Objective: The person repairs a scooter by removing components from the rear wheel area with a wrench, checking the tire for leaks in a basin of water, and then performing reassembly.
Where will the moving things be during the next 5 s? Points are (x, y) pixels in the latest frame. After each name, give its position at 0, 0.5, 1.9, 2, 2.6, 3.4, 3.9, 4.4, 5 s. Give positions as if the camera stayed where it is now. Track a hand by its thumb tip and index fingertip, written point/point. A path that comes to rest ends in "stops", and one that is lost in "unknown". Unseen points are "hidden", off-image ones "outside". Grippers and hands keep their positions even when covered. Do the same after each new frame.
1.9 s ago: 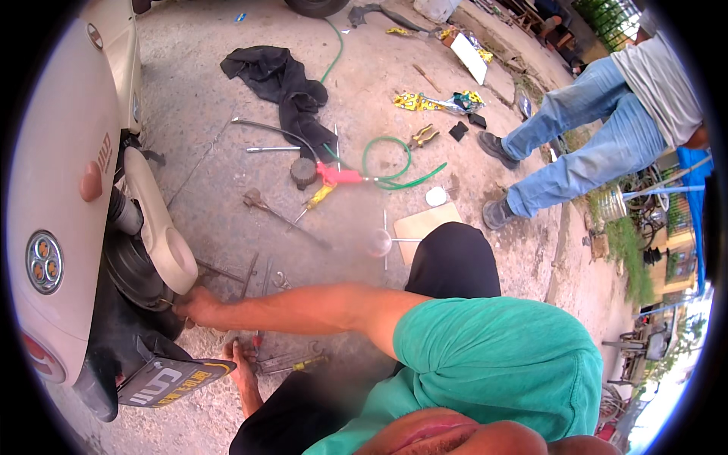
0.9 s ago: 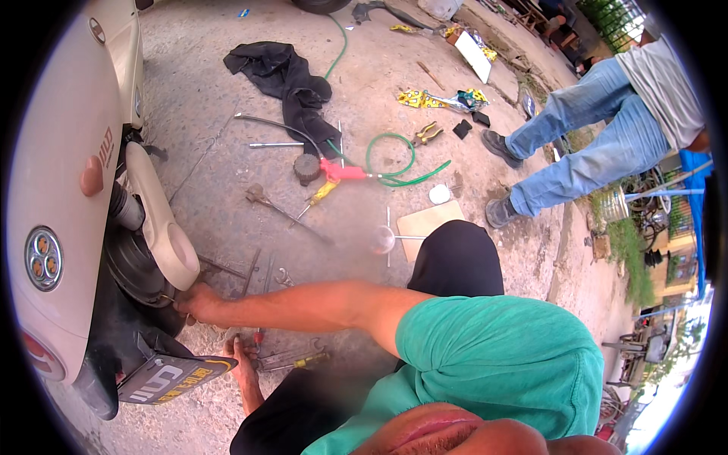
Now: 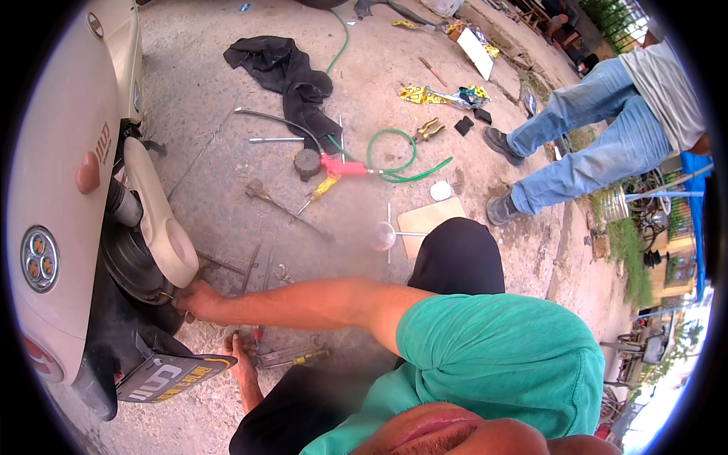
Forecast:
left hand: (234, 335)/(239, 335) (237, 334)/(232, 326) (183, 320)/(173, 310) (182, 317)/(173, 307) (176, 316)/(166, 302) (166, 308)/(158, 291) (164, 271)/(162, 260) (162, 274)/(159, 261) (178, 295)/(172, 273)
right hand: (175, 303)/(179, 309) (179, 298)/(181, 301) (177, 310)/(173, 308) (178, 307)/(173, 305) (175, 299)/(174, 304) (175, 308)/(172, 307) (176, 304)/(175, 305) (170, 308)/(169, 315) (225, 185)/(226, 184)

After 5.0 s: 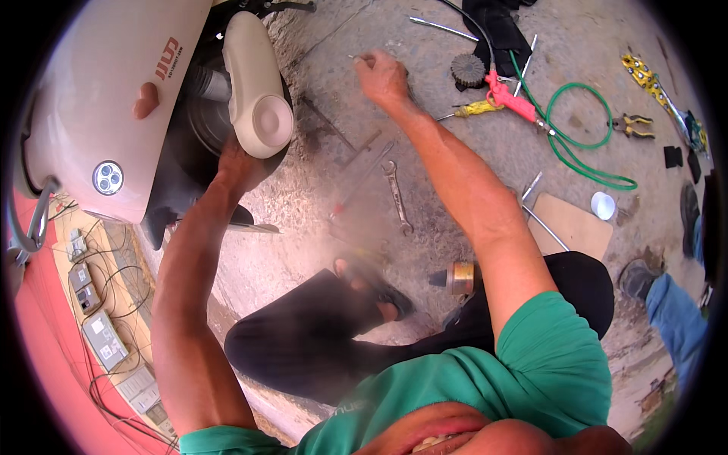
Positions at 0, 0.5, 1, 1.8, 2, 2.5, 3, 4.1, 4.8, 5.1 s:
red tire inflator gun with pressure gauge and hose: (505, 98) (495, 93) (498, 92) (436, 205) (435, 210) (400, 205) (403, 224) (373, 230) (369, 227) (366, 226)
left hand: (268, 158)/(271, 135) (338, 239)/(341, 214) (335, 258)/(338, 238) (301, 148)/(325, 136) (302, 157)/(323, 146) (273, 168)/(298, 149) (266, 163)/(286, 149) (268, 160)/(283, 156) stops
right hand: (355, 64)/(361, 61) (488, 34)/(491, 20) (476, 29)/(477, 18) (397, 192)/(411, 190) (392, 206)/(408, 202) (369, 185)/(386, 194) (356, 195)/(370, 203) (235, 163)/(237, 157) stops

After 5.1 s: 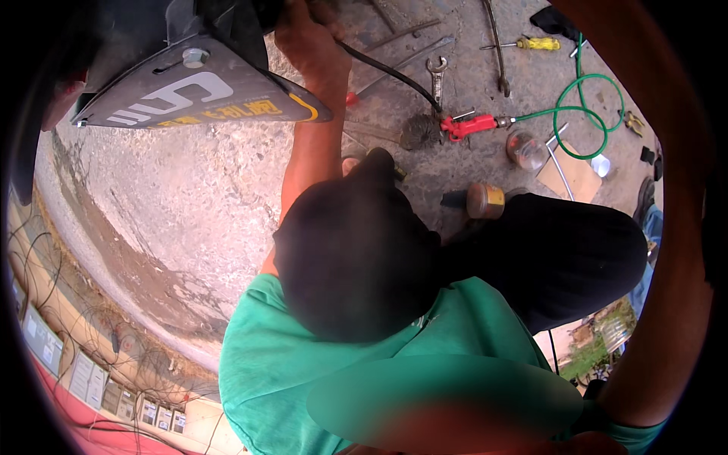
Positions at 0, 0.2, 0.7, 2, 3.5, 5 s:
right hand: outside outside outside (484, 126)/(472, 107) unknown

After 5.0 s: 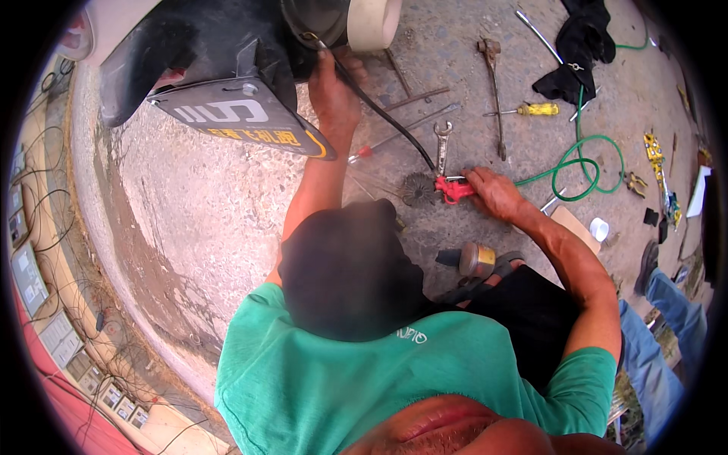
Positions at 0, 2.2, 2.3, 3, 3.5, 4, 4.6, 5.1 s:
red tire inflator gun with pressure gauge and hose: (454, 190) (449, 178) (449, 178) (449, 179) (461, 191) (475, 166) (472, 161) (470, 159)
left hand: (320, 53)/(345, 50) (333, 61)/(346, 60) stops
right hand: (476, 197)/(468, 175) (468, 182)/(461, 163) (467, 183)/(461, 164) (469, 185)/(462, 164) (471, 208)/(466, 182) (474, 181)/(473, 185) (471, 174)/(471, 185) (472, 171)/(476, 187)

